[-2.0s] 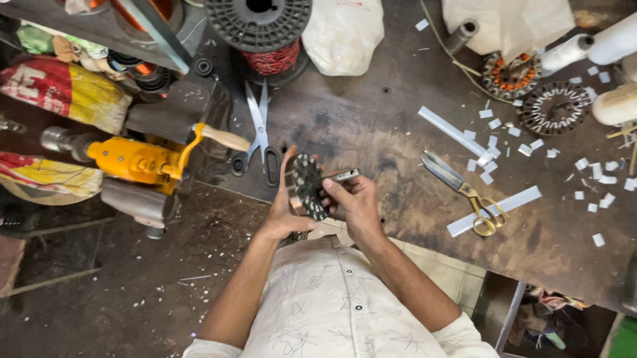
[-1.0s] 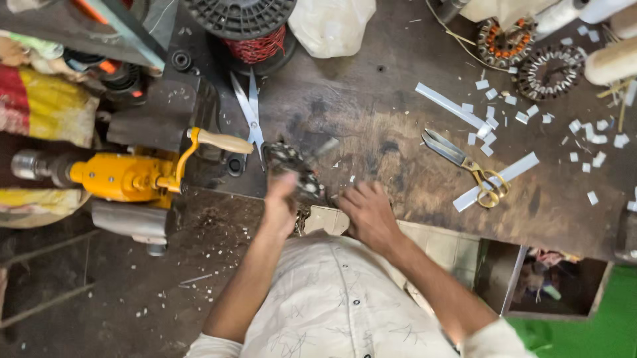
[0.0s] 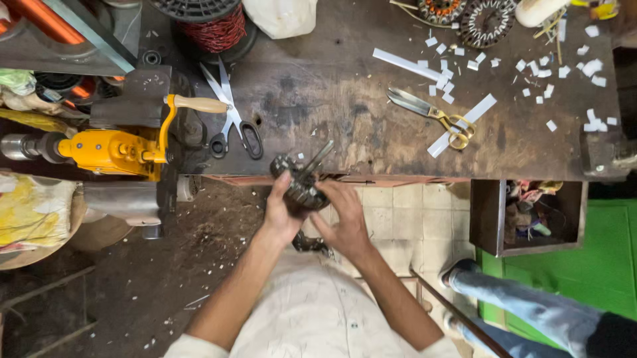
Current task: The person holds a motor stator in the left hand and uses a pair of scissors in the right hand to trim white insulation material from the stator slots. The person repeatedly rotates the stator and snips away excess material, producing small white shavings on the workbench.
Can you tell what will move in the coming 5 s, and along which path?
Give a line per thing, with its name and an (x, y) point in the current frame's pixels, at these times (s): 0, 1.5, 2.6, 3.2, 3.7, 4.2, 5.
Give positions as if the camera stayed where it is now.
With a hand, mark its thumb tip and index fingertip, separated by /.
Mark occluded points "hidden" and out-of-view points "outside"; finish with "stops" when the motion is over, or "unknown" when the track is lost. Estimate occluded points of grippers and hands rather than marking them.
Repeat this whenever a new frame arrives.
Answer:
dark slotted motor stator with shaft: (301, 186) (310, 130) (324, 117) (313, 125) (317, 121) (316, 132) (311, 125)
gold-handled scissors: (437, 114) (437, 114) (333, 145) (328, 140) (386, 135) (368, 146) (372, 151)
left hand: (285, 174)/(306, 172) (302, 124)/(300, 123) (334, 114)/(330, 110) (326, 113)/(320, 116) (325, 126)/(312, 108) (315, 119)/(314, 113) (302, 116)/(301, 106)
right hand: (312, 213)/(317, 185) (311, 148)/(312, 126) (335, 141)/(330, 141) (338, 148)/(330, 112) (378, 130)/(368, 118) (367, 148)/(359, 141) (366, 132)/(350, 132)

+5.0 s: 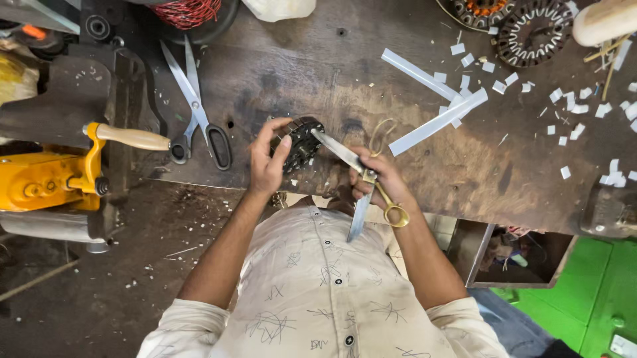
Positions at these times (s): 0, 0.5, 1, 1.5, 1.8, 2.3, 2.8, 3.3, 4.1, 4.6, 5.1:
gold-handled scissors: (368, 175) (355, 166) (430, 128) (408, 187) (457, 183) (363, 176) (341, 168) (358, 176) (340, 177) (365, 146) (365, 160)
white insulation strip: (439, 121) (439, 121) (447, 119) (525, 70) stops
left hand: (289, 133)/(290, 117) (301, 129)/(300, 119) (297, 130)/(297, 124) (306, 133)/(302, 119) (309, 127)/(305, 118) (297, 126)/(300, 114) (302, 121)/(302, 117) (306, 119)/(307, 111) (303, 121)/(305, 115) stops
right hand: (365, 159)/(347, 150) (344, 161)/(332, 144) (416, 134)/(433, 97) (401, 194)/(401, 193) (441, 173)/(438, 178) (358, 180)/(352, 175) (335, 174)/(327, 140) (357, 154)/(338, 145) (338, 188)/(330, 147) (343, 135)/(328, 132) (353, 157)/(344, 144)

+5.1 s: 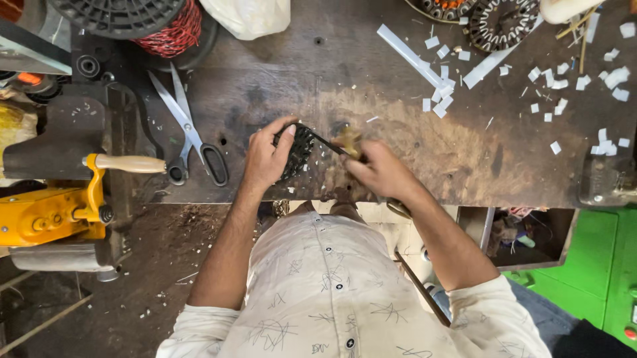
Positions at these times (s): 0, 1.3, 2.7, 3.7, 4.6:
gold-handled scissors: (356, 159) (344, 166) (359, 169) (341, 176) (351, 172)
left hand: (294, 130)/(295, 118) (294, 140)/(284, 131) (294, 144)/(296, 128) (302, 147)/(293, 135) (300, 149)/(298, 131)
right hand: (346, 158)/(336, 147) (335, 169)/(317, 142) (340, 149)/(325, 146) (345, 185)/(328, 152) (338, 168)/(331, 162)

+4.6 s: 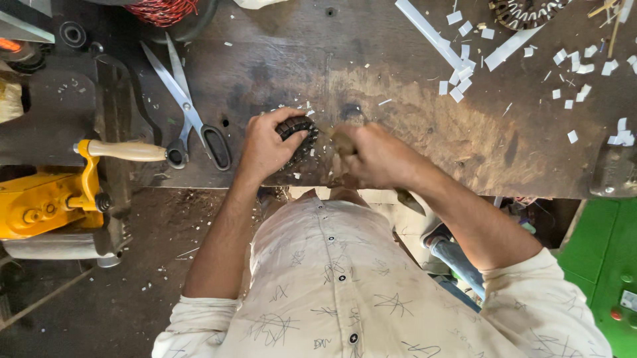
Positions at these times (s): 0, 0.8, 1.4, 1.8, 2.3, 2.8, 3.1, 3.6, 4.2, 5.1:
gold-handled scissors: (356, 159) (390, 151) (352, 143) (384, 156) (353, 163) (343, 174) (345, 152) (363, 149) (365, 148) (358, 160)
left hand: (303, 133)/(301, 113) (296, 134)/(292, 111) (298, 131)/(293, 110) (298, 134)/(292, 108) (297, 134)/(292, 108) (298, 133)/(294, 106) (300, 133)/(294, 106) (298, 133)/(294, 108) (298, 128)/(293, 106) (294, 137)/(283, 120)
right hand: (343, 154)/(336, 147) (370, 143)/(359, 123) (340, 140)/(316, 127) (356, 137)/(336, 134) (350, 169)/(324, 136) (340, 176)/(319, 135) (339, 157)/(328, 143) (342, 131)/(327, 131) (354, 146)/(342, 134) (340, 139)/(318, 135)

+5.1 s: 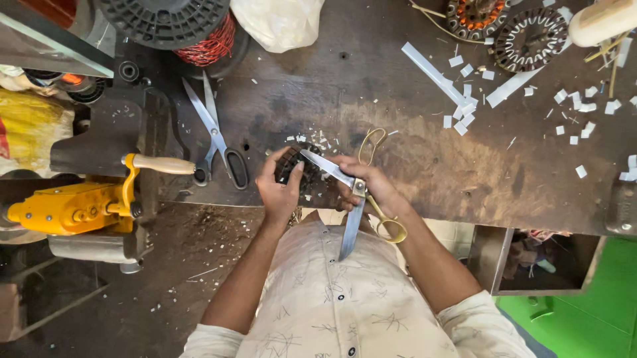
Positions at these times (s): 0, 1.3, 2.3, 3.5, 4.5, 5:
gold-handled scissors: (359, 187) (344, 204) (339, 208) (339, 208) (368, 178) (357, 185)
right hand: (342, 168)/(323, 164) (328, 208)/(321, 177) (328, 225)/(316, 180) (325, 224)/(316, 179) (345, 182)/(334, 162) (342, 191)/(329, 164)

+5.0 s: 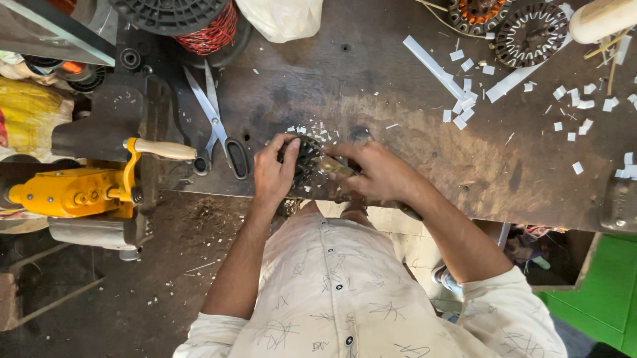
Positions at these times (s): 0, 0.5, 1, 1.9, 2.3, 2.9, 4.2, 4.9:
gold-handled scissors: (354, 171) (347, 183) (344, 192) (362, 171) (339, 181) (349, 194) (357, 166) (364, 177)
left hand: (296, 143)/(292, 139) (305, 143)/(303, 139) (307, 146)/(305, 142) (289, 152)/(294, 141) (287, 153)/(295, 142) (292, 151)/(297, 142) (292, 150)/(298, 141) (307, 155)/(301, 140)
right hand: (339, 177)/(327, 150) (341, 188)/(324, 155) (342, 197)/(331, 154) (350, 167)/(336, 154) (334, 176)/(324, 156) (330, 209)/(326, 164) (337, 163)/(324, 153) (354, 175)/(341, 161)

